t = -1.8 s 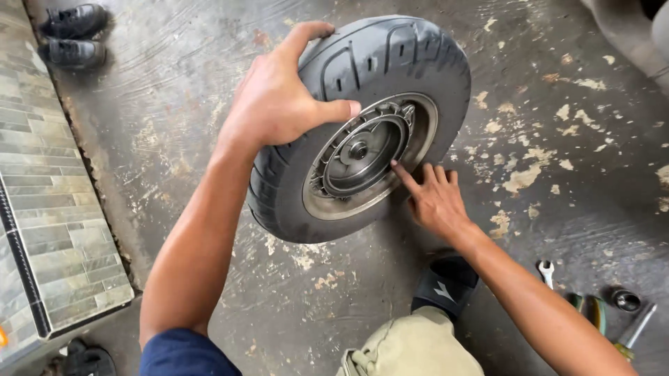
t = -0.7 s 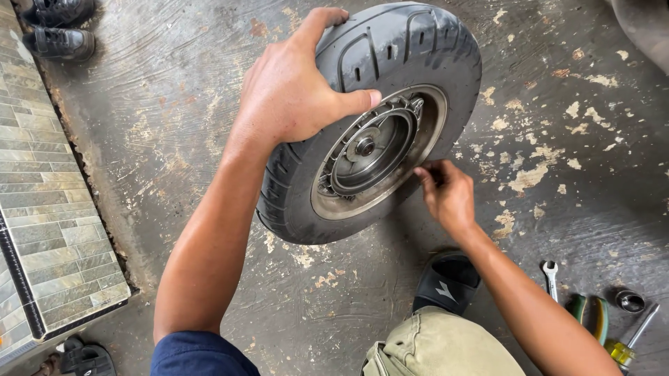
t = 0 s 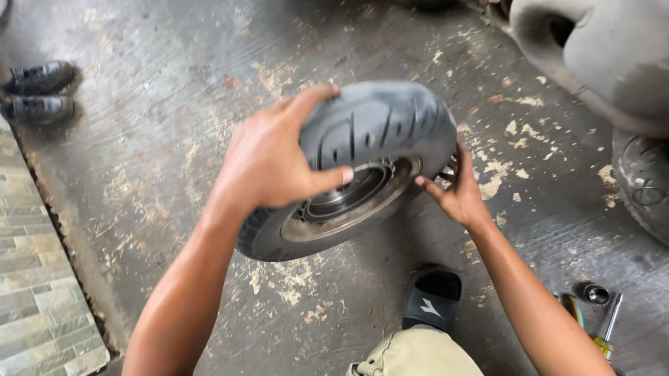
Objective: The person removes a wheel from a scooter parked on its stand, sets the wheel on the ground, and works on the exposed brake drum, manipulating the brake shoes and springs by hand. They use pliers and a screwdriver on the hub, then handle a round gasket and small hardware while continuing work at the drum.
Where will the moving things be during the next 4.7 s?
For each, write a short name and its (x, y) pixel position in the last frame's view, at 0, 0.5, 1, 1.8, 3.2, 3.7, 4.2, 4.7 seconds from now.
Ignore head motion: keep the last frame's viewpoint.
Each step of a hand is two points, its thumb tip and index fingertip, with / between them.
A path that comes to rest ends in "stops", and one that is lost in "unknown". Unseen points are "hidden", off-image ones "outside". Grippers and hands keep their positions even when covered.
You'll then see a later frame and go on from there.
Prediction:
scooter wheel with grey tire and drum hub: (350, 172) (308, 257) (237, 288) (299, 205) (400, 208) (390, 212) (391, 203) (408, 155)
small dark metal washer: hidden (275, 168) (275, 168) (449, 180) (546, 250) (515, 232) (506, 203) (513, 207)
left hand: (339, 172)/(330, 82) (250, 319)/(221, 251) (229, 373)/outside (290, 221)/(217, 150) (366, 188)/(328, 132) (369, 190)/(323, 129) (383, 175)/(340, 93) (441, 88)/(399, 10)
right hand: (420, 182)/(453, 138) (392, 241)/(388, 176) (375, 163)/(365, 144) (409, 176)/(414, 160) (488, 224)/(501, 209) (476, 220)/(499, 198) (479, 209)/(492, 196) (431, 206)/(434, 201)

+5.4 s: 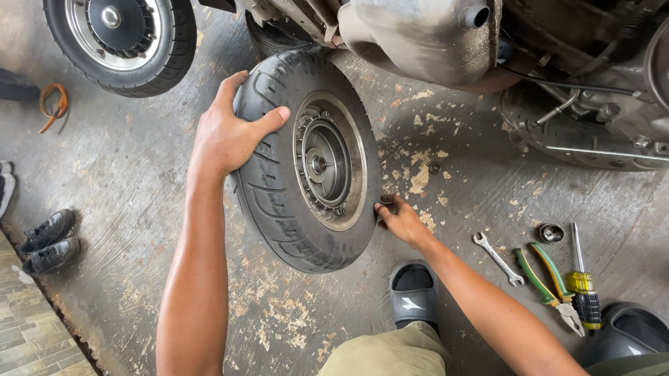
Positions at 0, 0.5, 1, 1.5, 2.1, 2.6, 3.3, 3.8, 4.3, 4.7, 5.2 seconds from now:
scooter wheel with grey tire and drum hub: (307, 163) (307, 159) (323, 161) (336, 136) (347, 135) (349, 139) (343, 120) stops
left hand: (289, 112)/(249, 76) (270, 102)/(244, 67) (314, 94)/(272, 67) (318, 49)/(274, 67) (322, 44)/(268, 65) (295, 33)/(268, 60) (589, 73)/(579, 52) outside outside outside outside
right hand: (376, 205)/(381, 200) (377, 205)/(379, 200) (390, 182)/(389, 176) (373, 233)/(381, 161) (409, 214)/(415, 141) (415, 204)/(422, 148) (609, 283)/(614, 271) outside (641, 268)/(638, 265) outside outside

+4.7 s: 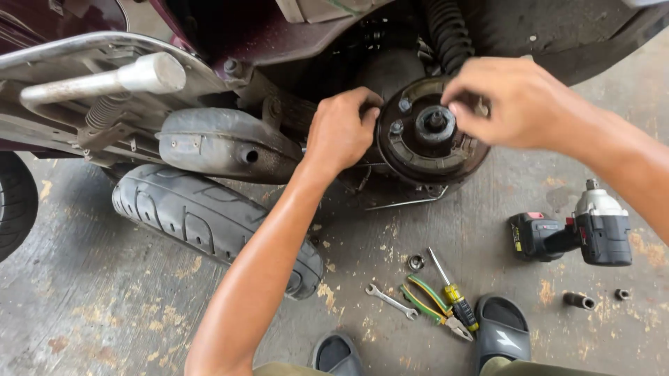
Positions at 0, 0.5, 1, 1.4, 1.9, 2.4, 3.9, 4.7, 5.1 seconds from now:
left hand: (372, 115)/(377, 104) (379, 105)/(382, 96) (379, 103)/(385, 93) (385, 106)/(392, 97) (387, 108)/(394, 97) (386, 112)/(394, 96) (384, 110)/(394, 96) (392, 113)/(392, 95) (383, 112)/(384, 98)
right hand: (457, 111)/(452, 101) (419, 92)/(411, 87) (415, 104)/(412, 94) (410, 105)/(415, 100) (406, 107)/(413, 104) (407, 111)/(415, 110) (405, 111)/(414, 109) (417, 90)/(415, 87) (415, 97)/(404, 94)

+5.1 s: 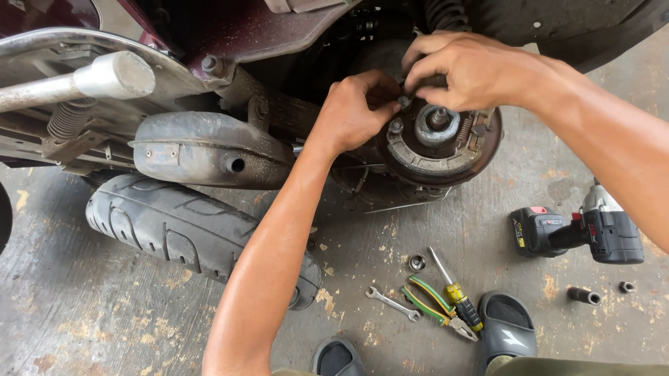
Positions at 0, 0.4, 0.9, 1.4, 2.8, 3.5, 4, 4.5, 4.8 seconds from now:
left hand: (392, 109)/(393, 94) (390, 108)/(395, 96) (392, 103)/(395, 94) (403, 103)/(411, 92) (391, 94)/(400, 78) (407, 104)/(410, 88) (415, 104)/(409, 82) (415, 111)/(405, 107) (412, 116)/(410, 107)
right hand: (427, 93)/(415, 90) (426, 97)/(415, 90) (429, 89)/(413, 86) (444, 71)/(427, 62) (435, 84)/(429, 77) (438, 85)/(432, 79) (452, 72)/(445, 63) (462, 232)/(479, 238) (455, 268)/(458, 255)

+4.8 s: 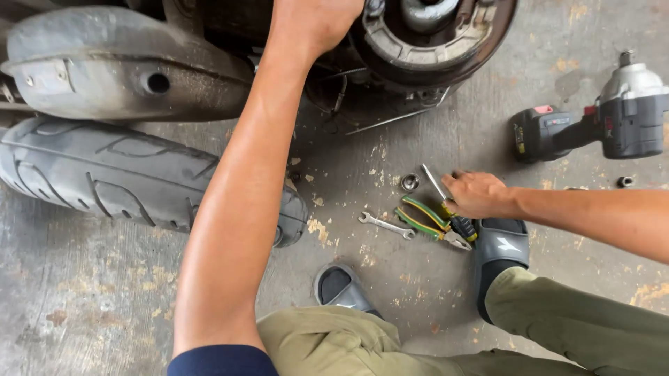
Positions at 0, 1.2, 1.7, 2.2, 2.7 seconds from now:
green and yellow pliers: (433, 223) outside outside outside outside
left hand: (379, 19)/(376, 6) outside outside stops

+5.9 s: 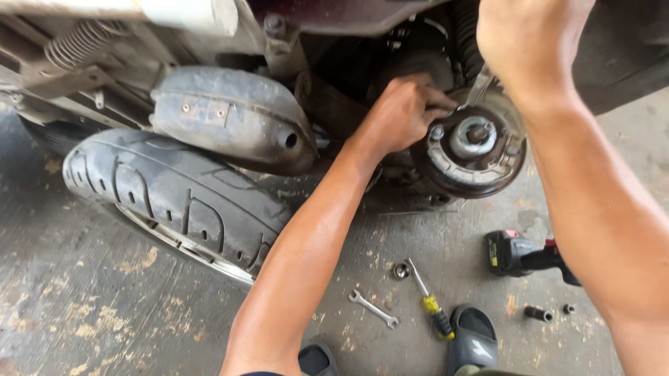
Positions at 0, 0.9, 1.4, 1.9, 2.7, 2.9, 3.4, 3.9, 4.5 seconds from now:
green and yellow pliers: (483, 81) (625, 98) (491, 253) (511, 253) (514, 237) (506, 244) (495, 244) stops
tiny metal retaining clip: hidden (495, 142) (490, 233) (502, 239) (485, 231) (495, 238) (481, 235) (482, 232) (481, 239)
left hand: (444, 111)/(453, 100) (488, 142)/(486, 146) (485, 238)/(474, 237) (511, 245)/(508, 246) (505, 227)/(499, 227) (508, 238)/(507, 238) (485, 238)/(481, 237) (493, 235)/(494, 232) (489, 244)/(488, 243)
right hand: outside/(507, 2) (589, 97)/(636, 56) (476, 258)/(474, 244) (493, 255)/(494, 250) (497, 232)/(489, 240) (491, 242)/(485, 246) (480, 247)/(478, 239) (476, 245)/(468, 236) (482, 247)/(476, 243)

